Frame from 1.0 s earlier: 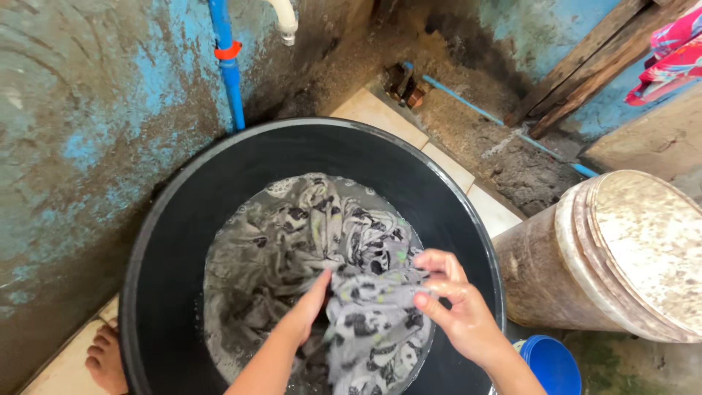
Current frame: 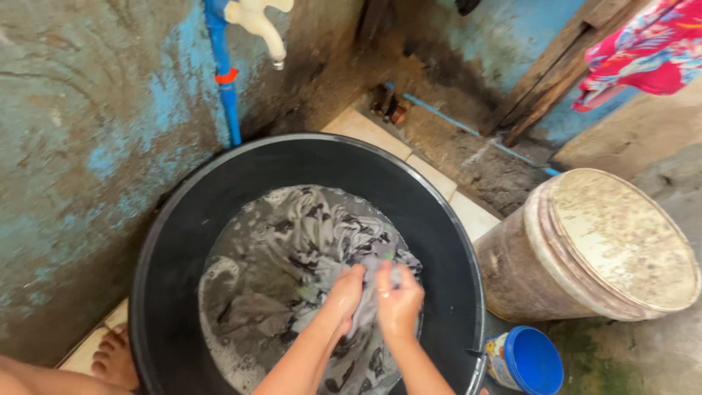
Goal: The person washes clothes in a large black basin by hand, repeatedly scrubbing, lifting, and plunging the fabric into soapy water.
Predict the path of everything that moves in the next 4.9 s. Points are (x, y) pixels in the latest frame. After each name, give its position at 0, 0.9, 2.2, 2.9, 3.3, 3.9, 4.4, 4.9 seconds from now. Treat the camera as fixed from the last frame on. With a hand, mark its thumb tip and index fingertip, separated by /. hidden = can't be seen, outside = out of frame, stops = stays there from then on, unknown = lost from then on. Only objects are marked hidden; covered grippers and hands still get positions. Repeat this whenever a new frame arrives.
gray panda-print cloth: (356, 287) (378, 288) (361, 296) (363, 279) (365, 302) (379, 304) (363, 284) (366, 304)
left hand: (358, 261)/(364, 268) (349, 266)/(341, 225) (304, 285)/(286, 293) (349, 262)/(360, 269) (352, 255)/(353, 257) (361, 261)/(364, 262) (351, 245)/(365, 259) (353, 231)/(359, 240)
right hand: (385, 263)/(388, 274) (454, 231)/(438, 216) (351, 326)/(355, 300) (356, 256)/(362, 260) (364, 346)/(365, 341) (415, 284)/(408, 284) (349, 264)/(365, 272) (403, 248)/(402, 256)

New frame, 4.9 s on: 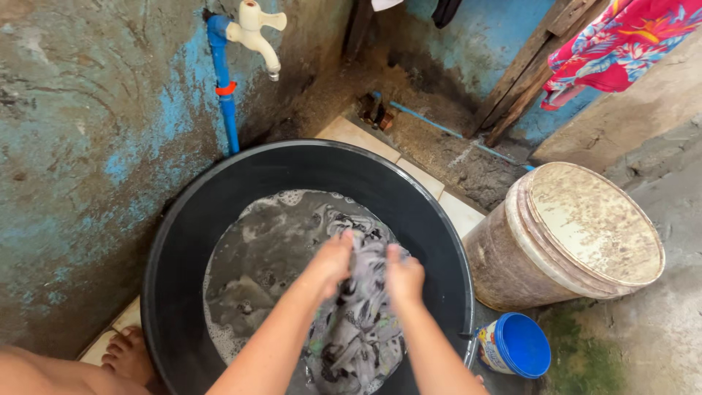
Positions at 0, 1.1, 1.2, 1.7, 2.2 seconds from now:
gray panda-print cloth: (362, 302) (373, 293) (371, 293) (378, 291) (352, 289)
left hand: (348, 233)/(354, 242) (342, 260)/(340, 263) (355, 244)/(355, 251) (367, 271)/(364, 254) (320, 279)/(347, 271)
right hand: (395, 247)/(395, 256) (509, 204)/(489, 204) (434, 247)/(441, 231) (441, 238)/(419, 222) (356, 272)/(352, 276)

